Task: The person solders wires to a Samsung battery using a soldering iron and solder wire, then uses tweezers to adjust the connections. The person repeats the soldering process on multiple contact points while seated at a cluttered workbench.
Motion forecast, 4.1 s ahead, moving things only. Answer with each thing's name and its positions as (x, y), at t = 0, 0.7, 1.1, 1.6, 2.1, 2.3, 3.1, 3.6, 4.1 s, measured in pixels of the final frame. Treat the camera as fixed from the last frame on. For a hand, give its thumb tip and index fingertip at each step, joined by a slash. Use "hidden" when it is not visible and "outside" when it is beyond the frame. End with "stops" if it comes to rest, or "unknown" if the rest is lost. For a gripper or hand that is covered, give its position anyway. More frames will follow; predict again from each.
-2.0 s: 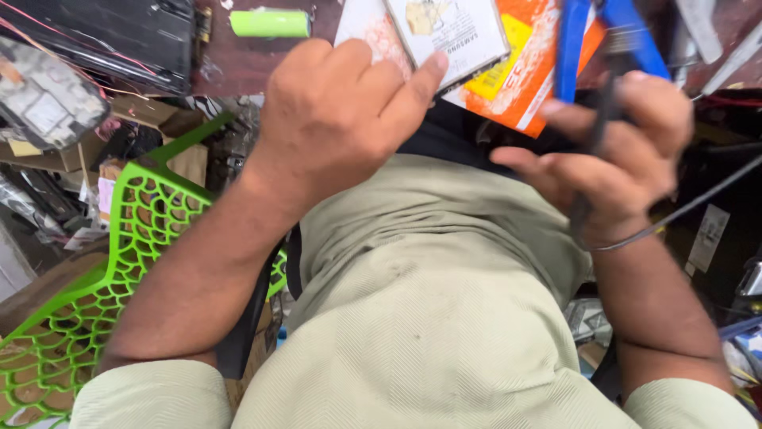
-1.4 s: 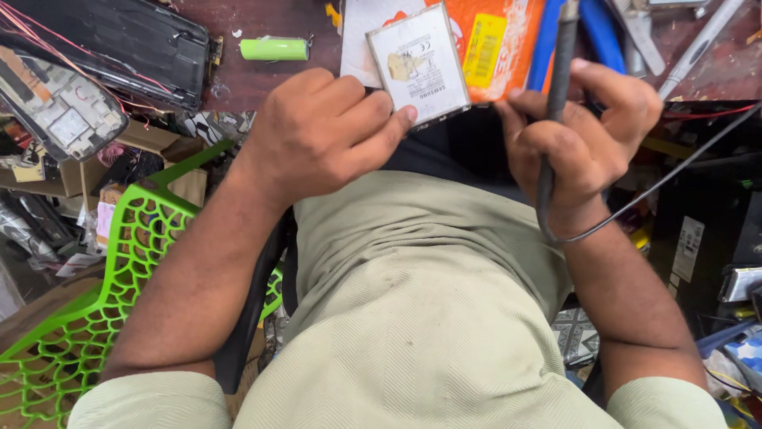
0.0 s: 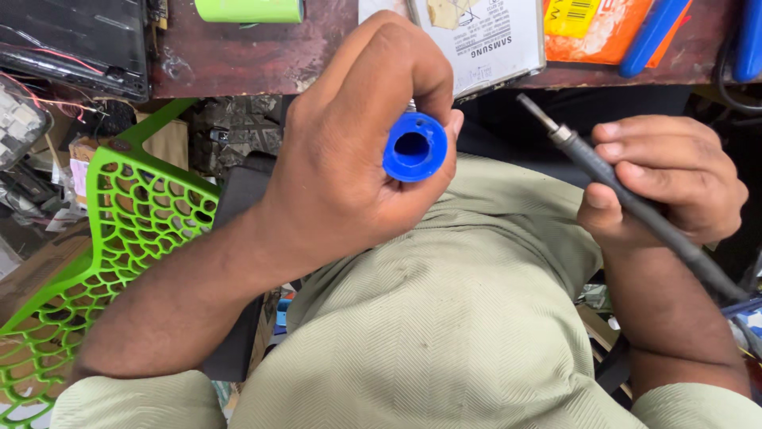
soldering iron: (625, 197) (639, 198) (629, 195) (642, 195) (644, 204) (641, 208) (624, 202) (628, 208) (628, 209)
blue solder wire spool: (414, 143) (504, 186) (517, 184) (513, 187) (520, 190) (516, 196) (499, 196) stops
left hand: (433, 123)/(414, 115) (535, 137)/(514, 154) (533, 141)/(528, 150) (531, 143)/(526, 152) (525, 149)/(524, 160) (530, 156)/(523, 165) (490, 163)/(498, 173) (498, 157)/(503, 172) (498, 155)/(502, 172)
right hand: (581, 176)/(624, 162) (600, 175)/(641, 172) (589, 173)/(628, 183) (599, 173)/(636, 170) (596, 175)/(632, 176) (593, 183)/(632, 183) (583, 185)/(617, 179) (590, 189)/(625, 184) (589, 192)/(626, 186)

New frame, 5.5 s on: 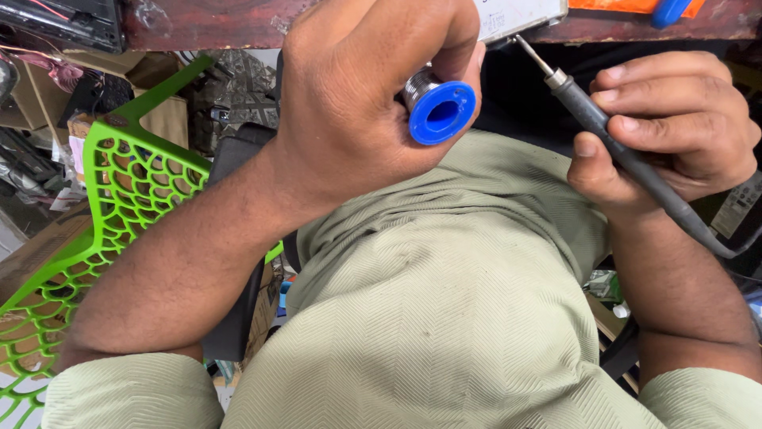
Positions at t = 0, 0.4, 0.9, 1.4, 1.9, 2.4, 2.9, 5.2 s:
soldering iron: (619, 148) (604, 152) (594, 157) (593, 157) (596, 157) (594, 169) (594, 171) hidden
blue solder wire spool: (438, 107) (439, 110) (438, 115) (440, 116) (441, 118) (448, 123) (442, 123) (328, 110)
left hand: (439, 58)/(437, 71) (437, 63)/(436, 77) (438, 76)/(434, 86) (441, 69)/(439, 87) (438, 75)/(441, 89) (441, 82)/(462, 80) (438, 91)/(447, 84) (368, 49)/(333, 54)
right hand: (563, 125)/(614, 118) (550, 134)/(597, 131) (546, 140)/(588, 140) (546, 141)/(590, 141) (547, 136)/(590, 132) (549, 148)/(588, 147) (553, 153)/(591, 148) unknown

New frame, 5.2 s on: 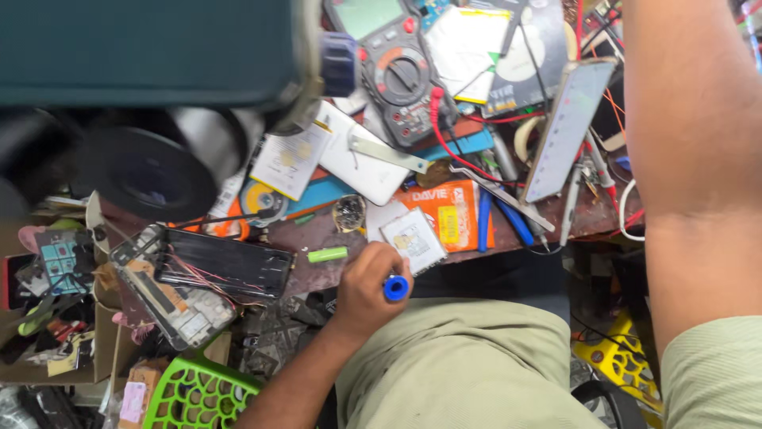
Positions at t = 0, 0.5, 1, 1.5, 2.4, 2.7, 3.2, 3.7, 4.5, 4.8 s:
blue solder wire spool: (395, 287) (390, 271) (400, 283) (407, 315) (423, 299) (419, 292) (417, 292) (419, 289) stops
Samsung battery: (413, 241) (413, 241) (413, 241) (413, 241) (436, 228) (439, 222) (440, 223) (442, 228) (446, 233) (447, 232)
metal tweezers: (510, 199) (510, 199) (510, 199) hidden hidden hidden (581, 275) (560, 270) (557, 283) (558, 284)
left hand: (407, 263)/(396, 266) (399, 246)/(390, 248) (413, 260)/(402, 264) (435, 295)/(418, 298) (429, 281)/(439, 257) (420, 272)/(431, 247) (416, 270)/(427, 247) (415, 263)/(429, 240) stops

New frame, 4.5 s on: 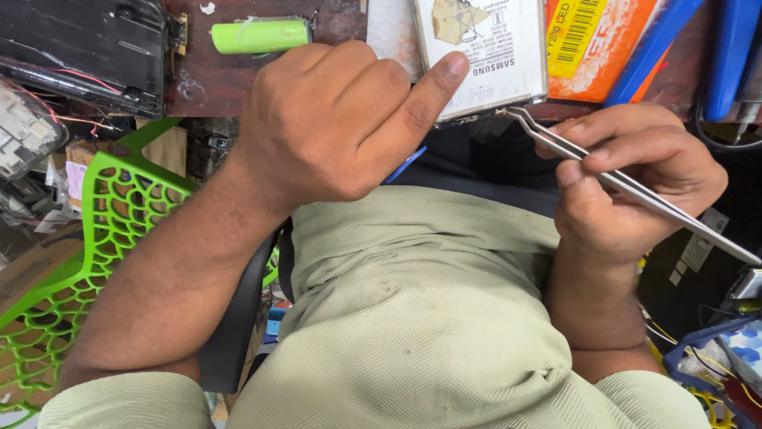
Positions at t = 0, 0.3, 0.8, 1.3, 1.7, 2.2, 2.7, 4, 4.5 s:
metal tweezers: (631, 187) (630, 188) (640, 188) (652, 195) (636, 189) (643, 176) (644, 167) (577, 172) (598, 190)
left hand: (406, 94)/(448, 55) (408, 95)/(451, 53) (404, 98)/(447, 58) (406, 102)/(448, 64) (400, 101)/(440, 60) (409, 97)/(443, 65) (416, 97)/(444, 71) (415, 90)/(452, 56) (410, 94)/(445, 53)
right hand: (566, 159)/(598, 154) (559, 155)/(589, 154) (573, 156)/(595, 153) (588, 170)/(623, 163) (567, 165)/(606, 157) (574, 155)/(616, 137) (590, 161)/(601, 155) (502, 132)/(514, 173) (514, 127)/(508, 172)

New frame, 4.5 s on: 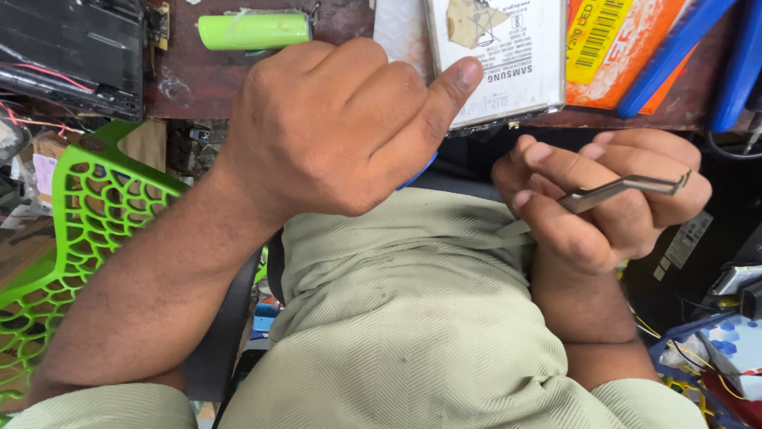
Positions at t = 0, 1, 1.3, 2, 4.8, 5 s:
blue solder wire spool: (419, 173) hidden hidden hidden (294, 193) (301, 213)
Samsung battery: (498, 55) (501, 55) (502, 52) (504, 38) (487, 55) (487, 55)
metal tweezers: (598, 197) (600, 229) (597, 220) (587, 209) (601, 82) (601, 82)
left hand: (419, 104)/(461, 63) (433, 97)/(465, 75) (433, 98)/(459, 76) (441, 79)/(454, 64) (336, 132)/(317, 127) (337, 151)/(352, 144)
right hand: (523, 137)/(518, 186) (487, 182)/(524, 229) (496, 168)/(522, 220) (492, 164)/(510, 201) unknown

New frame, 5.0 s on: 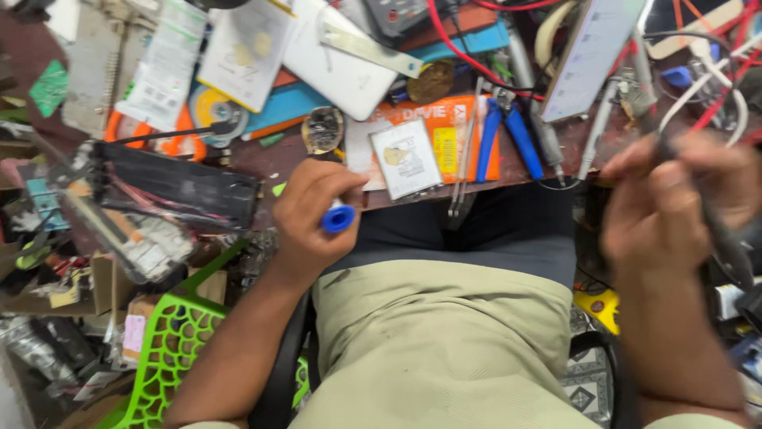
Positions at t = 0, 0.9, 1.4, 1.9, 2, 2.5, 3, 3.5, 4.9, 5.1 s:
soldering iron: (685, 185) (550, 218) (525, 220) (512, 219) stops
blue solder wire spool: (338, 217) (401, 217) (407, 223) (414, 213) (416, 212) stops
left hand: (351, 193)/(353, 177) (425, 205)/(407, 189) (418, 206)/(414, 189) (421, 200)/(416, 183) (422, 199)/(416, 182) (423, 197)/(416, 180) (424, 193)/(416, 178) (419, 194)/(419, 176) stops
right hand: (699, 150)/(689, 138) (521, 211)/(527, 186) (484, 206)/(498, 198) (478, 209)/(490, 202) stops

